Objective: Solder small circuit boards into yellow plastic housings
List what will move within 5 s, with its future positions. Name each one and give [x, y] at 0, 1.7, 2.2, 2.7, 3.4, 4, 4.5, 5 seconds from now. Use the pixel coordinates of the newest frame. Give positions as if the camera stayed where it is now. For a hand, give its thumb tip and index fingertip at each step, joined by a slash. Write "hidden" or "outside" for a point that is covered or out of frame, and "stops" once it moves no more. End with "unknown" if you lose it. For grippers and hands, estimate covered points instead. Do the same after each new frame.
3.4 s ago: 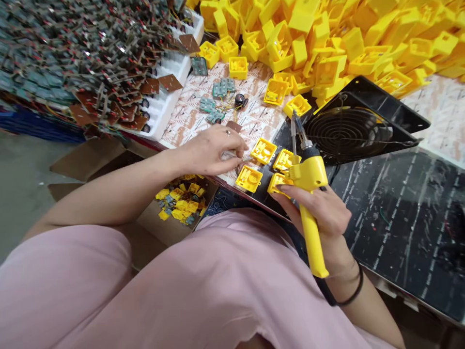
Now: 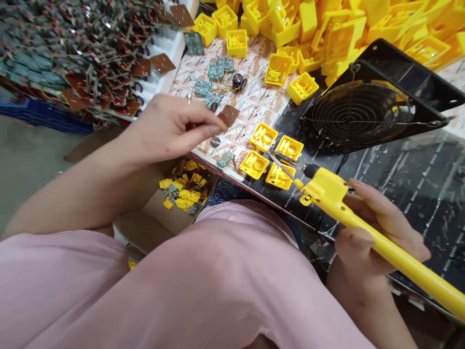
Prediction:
yellow soldering gun: [352, 221] [343, 228] [348, 218] [353, 209] [342, 200] [316, 199] [322, 199] [335, 203]
left hand: [220, 138]/[225, 141] [245, 151]/[243, 159] [228, 121]/[228, 125] outside [245, 134]/[246, 136] [248, 135]/[247, 137] [250, 135]/[249, 136] [252, 137]/[250, 138]
right hand: [343, 226]/[359, 181] [311, 205]/[320, 210] unknown

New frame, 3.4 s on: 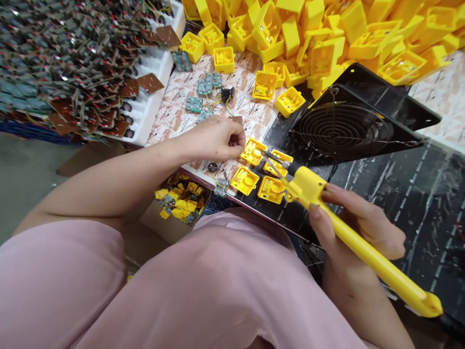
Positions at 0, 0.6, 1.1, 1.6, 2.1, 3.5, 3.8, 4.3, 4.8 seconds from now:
yellow soldering gun: [331, 219] [306, 218] [310, 219] [322, 225] [341, 222] hidden [348, 221] [353, 211] [331, 208]
left hand: [236, 149]/[237, 151] [239, 150]/[238, 151] [241, 150]/[241, 150] [243, 151]/[242, 151] [242, 150]/[242, 151] [218, 156]/[224, 155] [230, 149]/[232, 150] [228, 151]/[232, 152] [247, 141]/[248, 143]
right hand: [301, 201]/[325, 187] [282, 203]/[290, 203] [287, 203]/[295, 205] [291, 206]/[297, 207] [313, 199]/[354, 181] unknown

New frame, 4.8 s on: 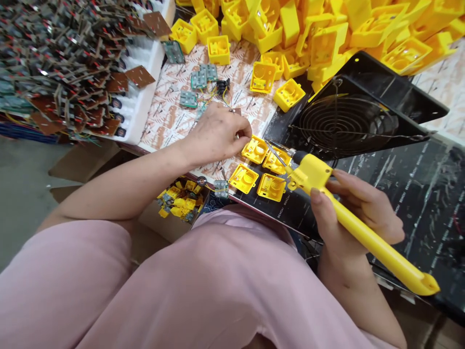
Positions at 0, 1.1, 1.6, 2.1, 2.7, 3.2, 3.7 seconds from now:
yellow soldering gun: [334, 206] [342, 213] [318, 193] [298, 175] [275, 163] [301, 202] [340, 260]
yellow plastic housing: [271, 187] [271, 187] [271, 187] [272, 188] [261, 183] stops
yellow plastic housing: [277, 160] [277, 160] [277, 160] [275, 161] [260, 158] [263, 160] [263, 160]
small green circuit board: [209, 73] [209, 73] [209, 73] [209, 73] [204, 88] [210, 120] [210, 120]
left hand: [245, 137]/[247, 139] [248, 138]/[247, 142] [246, 190]/[273, 147] [205, 155]/[204, 130] [223, 136]/[225, 140] [245, 178]/[242, 182] [245, 181]/[240, 183]
right hand: [307, 190]/[342, 170] [309, 198]/[338, 184] unknown

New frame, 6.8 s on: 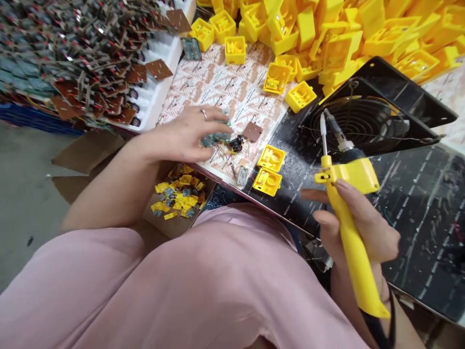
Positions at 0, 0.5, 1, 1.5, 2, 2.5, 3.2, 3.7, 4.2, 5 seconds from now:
yellow soldering gun: [344, 208] [249, 133] [246, 135] [281, 171] [316, 161] [281, 159] [303, 159] [299, 162] [313, 187] [344, 241]
yellow plastic housing: [267, 181] [267, 181] [238, 165] [273, 189] [272, 199] stops
yellow plastic housing: [272, 158] hidden hidden hidden [289, 162] [289, 163] [289, 164] [276, 169] stops
small green circuit board: [222, 136] hidden hidden hidden [198, 98] stops
small green circuit board: [222, 116] [220, 116] [215, 99] stops
left hand: [215, 145]/[232, 134] [216, 137]/[216, 140] [208, 122]/[210, 127] [199, 95]/[198, 98] [226, 157]/[223, 156] [227, 146]/[224, 147] [217, 158]/[216, 158] [240, 154]/[246, 154] [260, 159]/[260, 160] [262, 158]/[262, 160]
right hand: [313, 209]/[345, 187] [243, 144]/[224, 131] [210, 168]/[222, 136] [260, 188]/[260, 176] [301, 178]/[284, 168] [257, 176]/[259, 161] [296, 175]/[279, 158] [274, 179]/[276, 161] unknown

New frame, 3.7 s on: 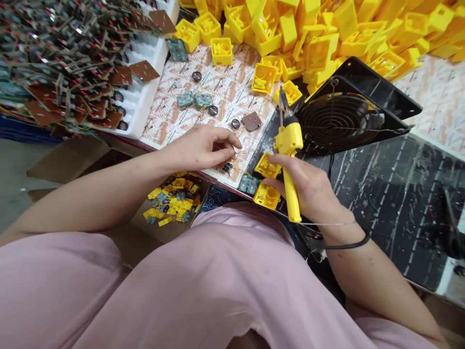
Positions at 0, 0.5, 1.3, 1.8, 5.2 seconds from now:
yellow soldering gun: [289, 157] [304, 179] [335, 228] [348, 228] [402, 241]
yellow plastic housing: [267, 196] [267, 196] [267, 196] [267, 196] [207, 209]
yellow plastic housing: [268, 166] [268, 167] [268, 167] [268, 167] [211, 196]
left hand: [232, 153]/[238, 153] [252, 157]/[252, 158] [254, 156]/[254, 158] [255, 156]/[254, 158] [236, 188]/[245, 164]

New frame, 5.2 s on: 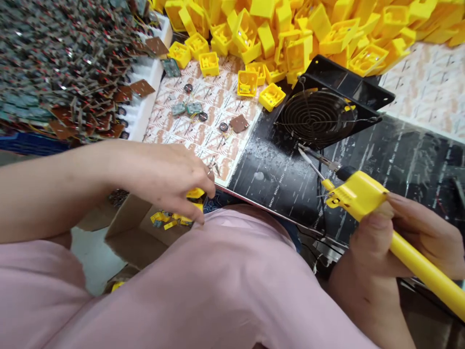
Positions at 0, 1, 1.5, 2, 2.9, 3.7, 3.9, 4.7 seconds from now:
yellow soldering gun: [381, 231] [388, 220] [343, 203] [310, 191] [295, 172] [287, 161] [286, 158] [321, 191]
yellow plastic housing: [247, 84] [248, 74] [253, 161] [262, 162] stops
yellow plastic housing: [272, 96] [246, 92] [258, 182] stops
brown-backed circuit board: [239, 123] [239, 123] [239, 123] [239, 123] hidden [250, 157] [249, 157] [279, 172]
left hand: [221, 185]/[231, 163] [246, 108]/[248, 86] [256, 184]/[271, 156] [256, 171]/[265, 161] unknown
right hand: [359, 205]/[394, 199] [372, 210]/[412, 199] unknown

